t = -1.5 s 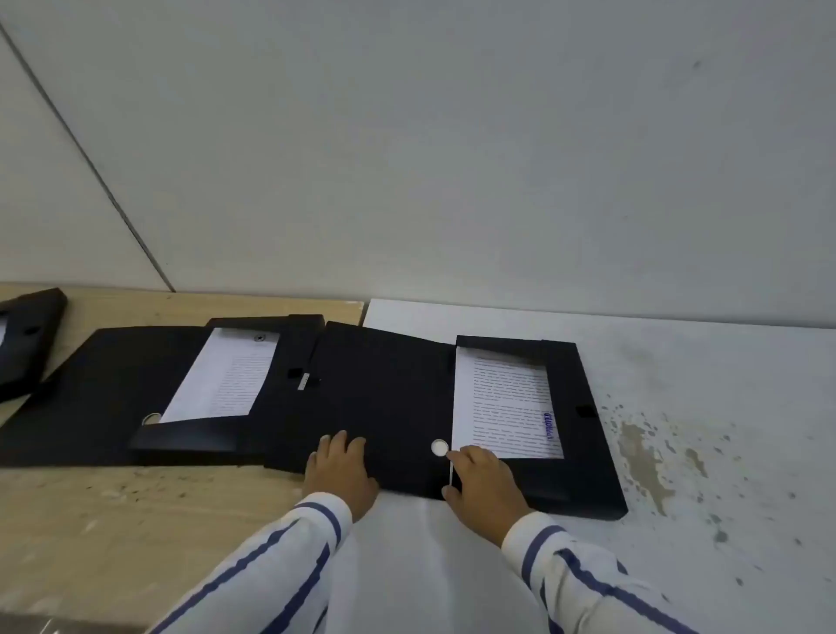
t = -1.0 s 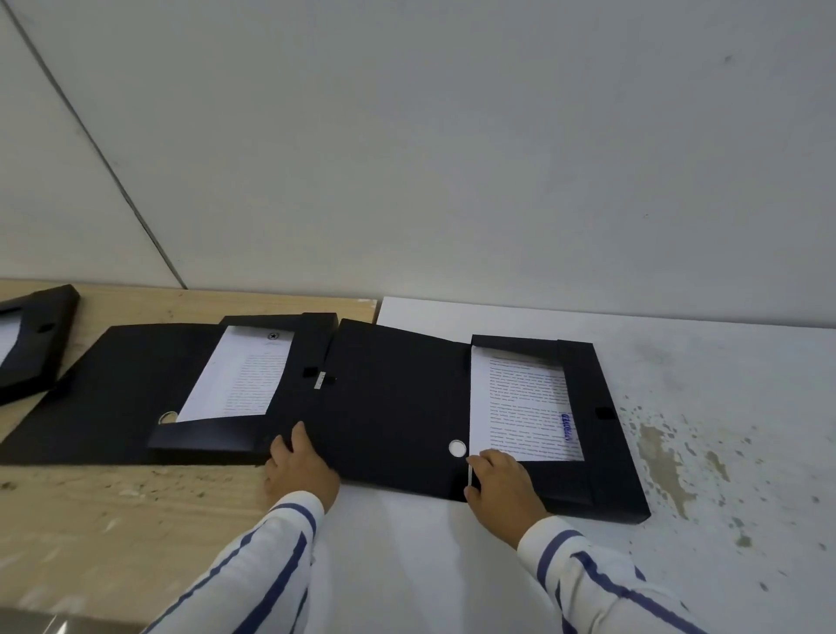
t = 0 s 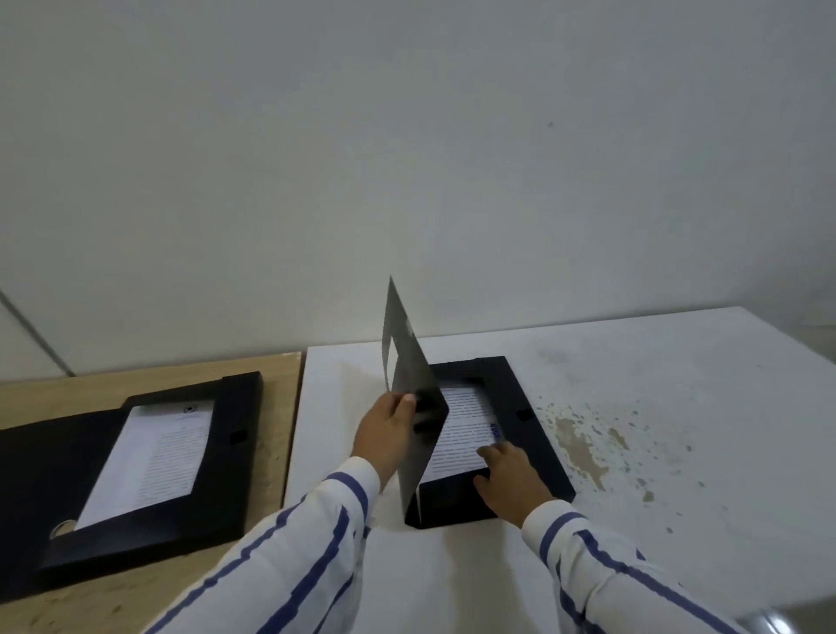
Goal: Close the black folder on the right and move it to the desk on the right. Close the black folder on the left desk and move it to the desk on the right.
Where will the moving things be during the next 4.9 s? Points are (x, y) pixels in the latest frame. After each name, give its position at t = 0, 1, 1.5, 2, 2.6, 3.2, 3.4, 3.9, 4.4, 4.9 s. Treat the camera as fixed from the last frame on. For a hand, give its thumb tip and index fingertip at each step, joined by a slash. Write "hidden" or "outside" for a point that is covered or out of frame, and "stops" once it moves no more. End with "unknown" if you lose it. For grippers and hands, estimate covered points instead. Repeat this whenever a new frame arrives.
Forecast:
black box folder with white label: (468, 434) (452, 445) (454, 448) (469, 442) (563, 397) (569, 391) (568, 387) (573, 343) stops
left hand: (406, 393)/(412, 392) (464, 450)/(433, 427) (464, 452)/(430, 430) (473, 441)/(435, 438) (583, 378)/(542, 376) (601, 372)/(558, 370) (600, 370)/(555, 365) (547, 391)/(512, 380) (389, 526)/(344, 506) (159, 616)/(111, 601)
right hand: (477, 472)/(479, 448) (539, 439)/(532, 423) (528, 443)/(528, 416) (549, 443)/(544, 434) (646, 377)/(640, 371) (655, 366)/(652, 363) (648, 361)/(653, 342) (568, 389)/(557, 368) (413, 517)/(397, 473) (174, 615)/(167, 562)

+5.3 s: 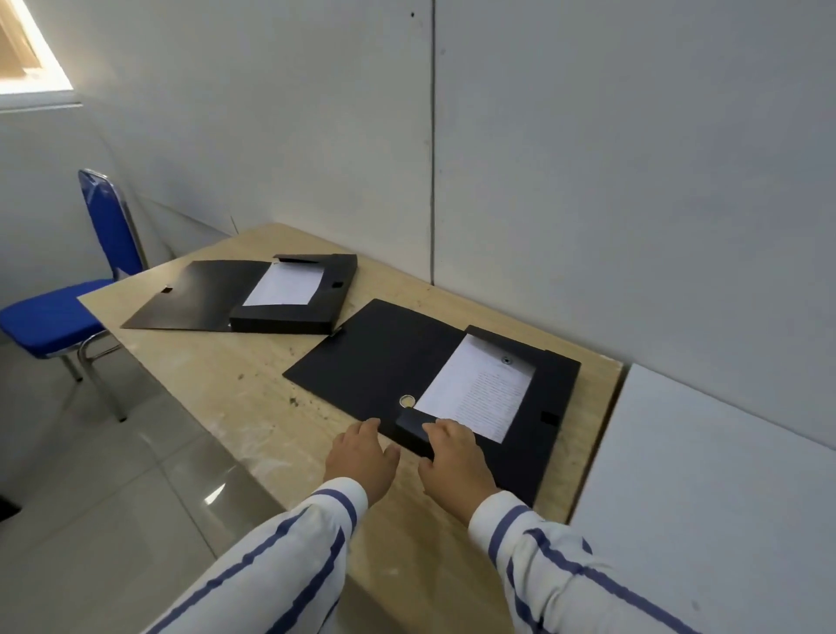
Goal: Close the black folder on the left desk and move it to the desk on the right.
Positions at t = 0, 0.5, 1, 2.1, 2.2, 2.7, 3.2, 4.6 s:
black box folder with white label: (451, 390) (451, 390) (456, 395) (475, 398) (483, 402) (498, 409) (493, 419) (586, 432)
left hand: (398, 439)/(376, 416) (331, 388)/(317, 376) (308, 371)/(294, 370) (412, 311)/(427, 316) (443, 332)/(451, 335) (473, 387)/(454, 366) (473, 406)/(457, 370) (539, 408)/(524, 396)
right hand: (420, 452)/(425, 420) (393, 424)/(400, 397) (398, 424)/(408, 403) (458, 413)/(471, 400) (480, 416)/(494, 406) (559, 406)/(545, 402) (520, 429)/(545, 411) (635, 477)/(647, 474)

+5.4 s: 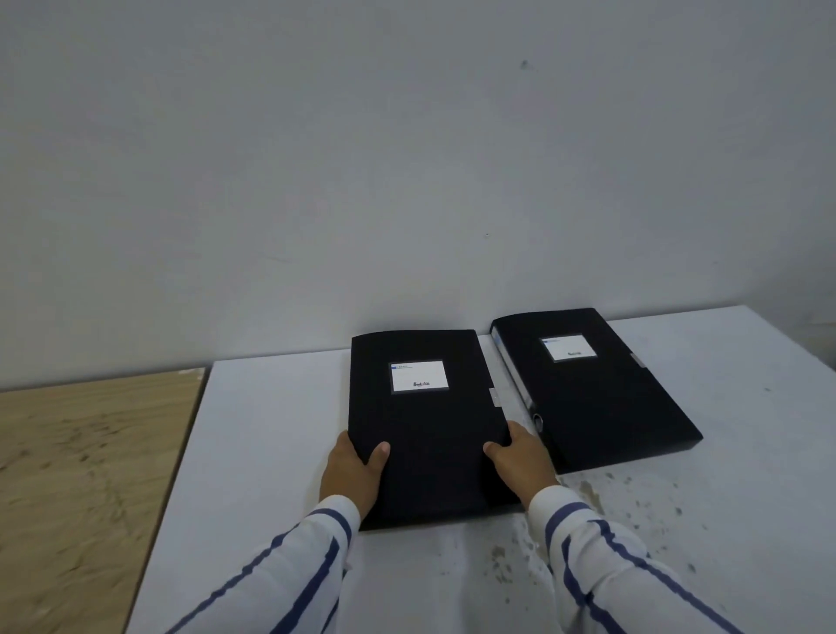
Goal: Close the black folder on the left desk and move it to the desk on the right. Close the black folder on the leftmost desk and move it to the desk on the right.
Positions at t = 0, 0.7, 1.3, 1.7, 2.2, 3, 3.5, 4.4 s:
black box folder with white label: (427, 422) (437, 420) (440, 412) (441, 411) (436, 393) (436, 393) hidden hidden
left hand: (385, 439)/(360, 436) (412, 452)/(372, 424) (421, 444)/(381, 417) (420, 442)/(380, 415) (337, 472)/(316, 444) outside outside outside
right hand: (487, 443)/(492, 433) (471, 456)/(483, 424) (477, 452)/(488, 421) (477, 450)/(488, 418) (357, 478)/(365, 443) outside outside outside

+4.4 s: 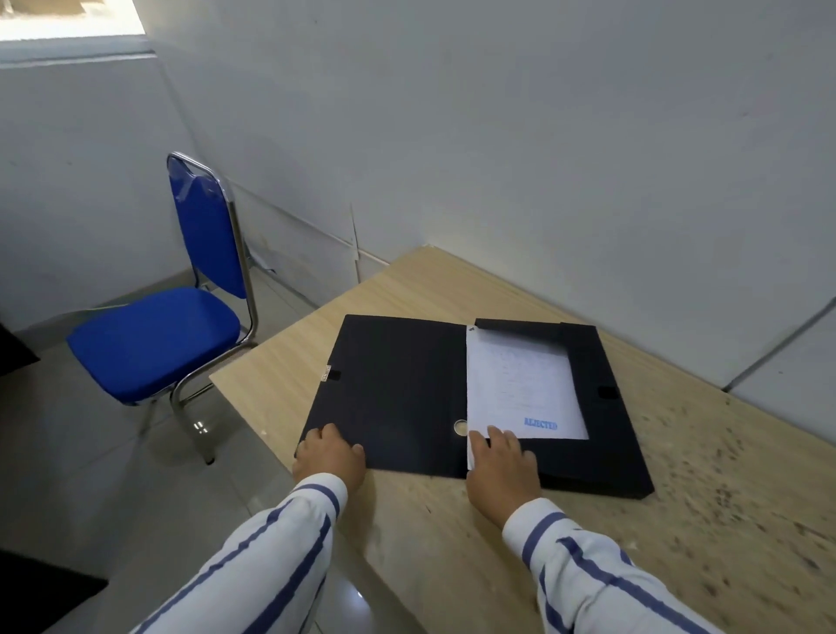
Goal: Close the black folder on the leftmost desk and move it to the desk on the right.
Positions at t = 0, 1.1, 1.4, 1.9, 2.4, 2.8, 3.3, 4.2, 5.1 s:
black box folder with white label: (503, 403) (509, 396) (541, 400) (550, 391) (541, 405) (537, 405) (539, 405) (714, 471) outside
left hand: (356, 443)/(336, 435) (392, 329)/(387, 348) (527, 323)/(509, 356) (577, 408)/(537, 397) (543, 420)/(507, 381) (541, 422)/(506, 383) (526, 421)/(486, 398) (708, 488)/(666, 439) outside
right hand: (471, 464)/(472, 433) (471, 445)/(478, 421) (550, 439)/(556, 420) (676, 418)/(639, 421) (629, 443)/(632, 426) (588, 417)/(612, 395) (608, 439)/(642, 434) outside outside

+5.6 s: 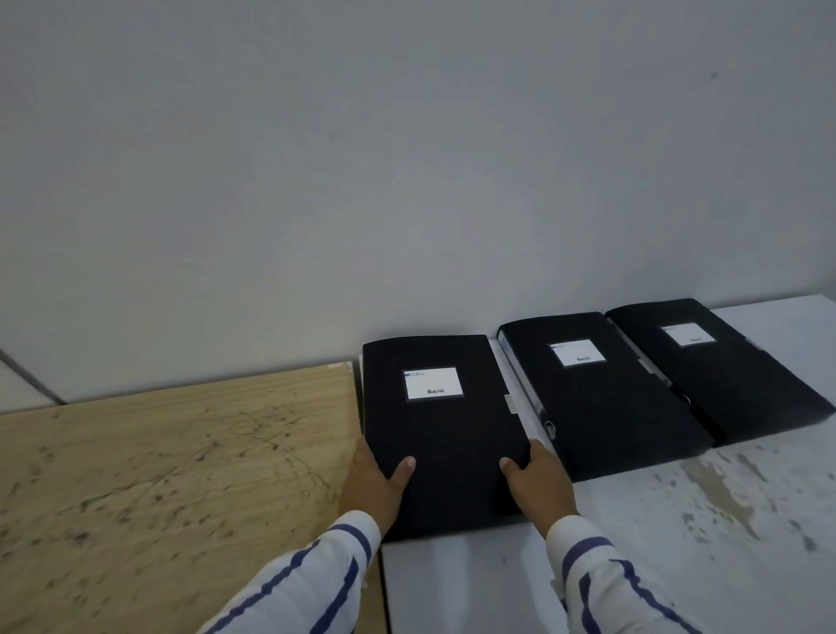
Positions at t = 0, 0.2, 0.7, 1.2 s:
black box folder with white label: (441, 431) (455, 425) (458, 416) (457, 414)
left hand: (411, 454)/(373, 430) (427, 448)/(383, 430) (429, 443)/(378, 423) (427, 438)/(380, 419)
right hand: (504, 457)/(515, 451) (514, 448)/(526, 437) (514, 436)/(529, 410) (512, 433)/(525, 406)

